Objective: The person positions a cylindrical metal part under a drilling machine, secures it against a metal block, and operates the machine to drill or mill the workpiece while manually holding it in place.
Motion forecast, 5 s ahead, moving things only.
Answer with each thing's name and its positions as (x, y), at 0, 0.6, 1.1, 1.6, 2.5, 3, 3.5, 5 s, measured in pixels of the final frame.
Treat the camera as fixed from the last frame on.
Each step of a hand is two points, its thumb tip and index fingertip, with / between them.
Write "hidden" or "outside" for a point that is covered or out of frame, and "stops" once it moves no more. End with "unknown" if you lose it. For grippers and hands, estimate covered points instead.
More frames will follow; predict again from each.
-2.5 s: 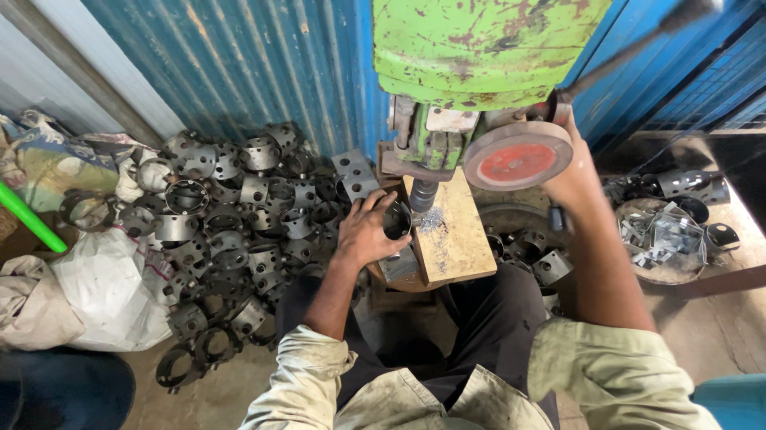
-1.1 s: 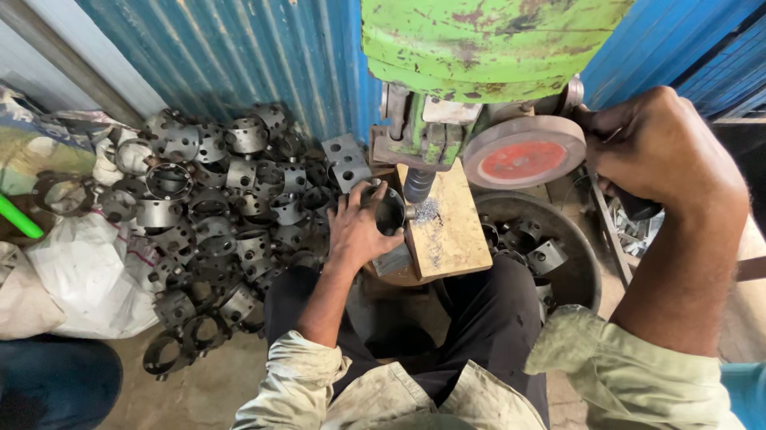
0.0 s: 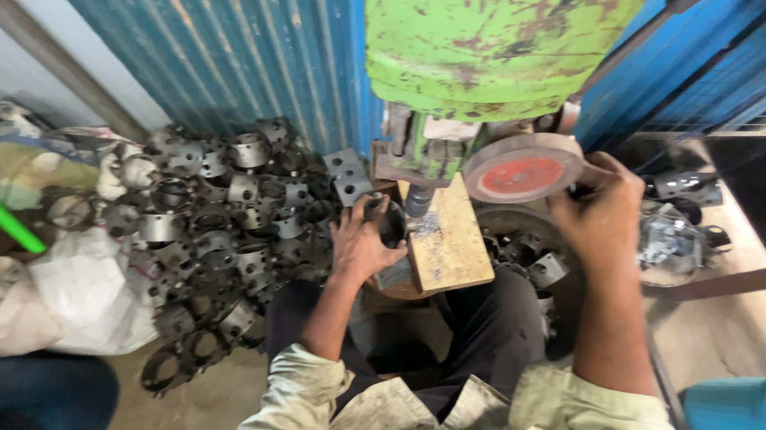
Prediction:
right hand: (553, 179)/(562, 171) (551, 182)/(560, 169) (583, 170)/(585, 159) (550, 182)/(560, 169) (576, 165)/(578, 167) (564, 176)/(587, 163) (551, 182)/(554, 173) (556, 173)/(561, 167)

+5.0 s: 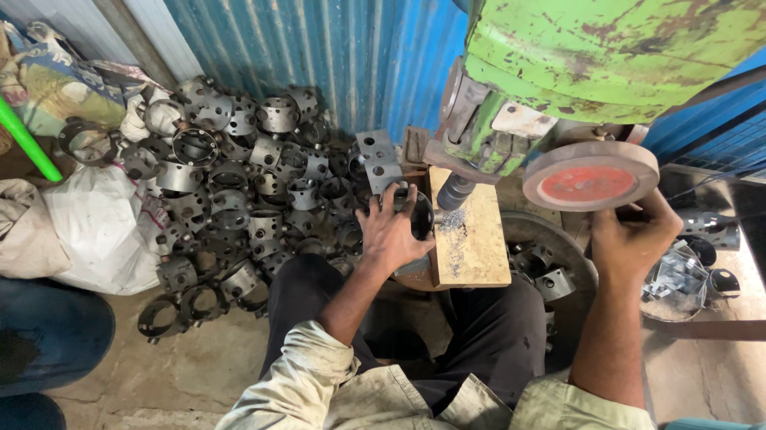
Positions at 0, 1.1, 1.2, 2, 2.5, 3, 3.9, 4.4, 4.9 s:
drill press feed lever: (634, 136) (631, 132) (629, 133) (626, 130) (625, 130) (623, 126) stops
right hand: (602, 191)/(607, 186) (604, 194)/(590, 174) (600, 192)/(590, 171) (596, 187)/(588, 175) (597, 187)/(591, 169) (598, 193)/(611, 150) (594, 193)/(609, 150) stops

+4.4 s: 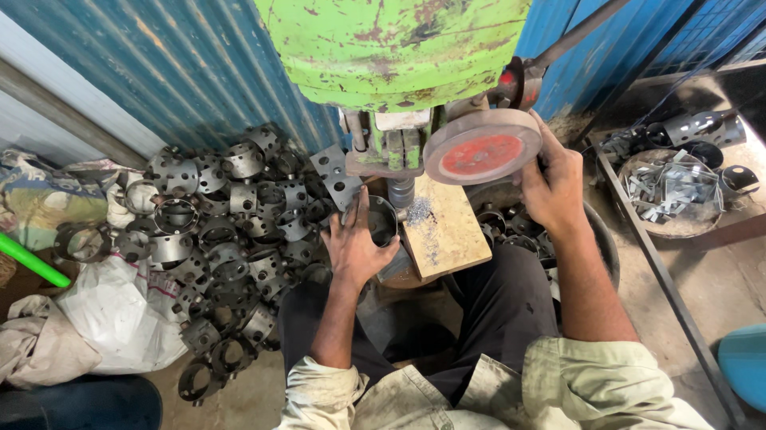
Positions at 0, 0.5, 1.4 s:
right hand: (529, 157)/(529, 109) (524, 156)/(525, 108) (554, 125)/(537, 109)

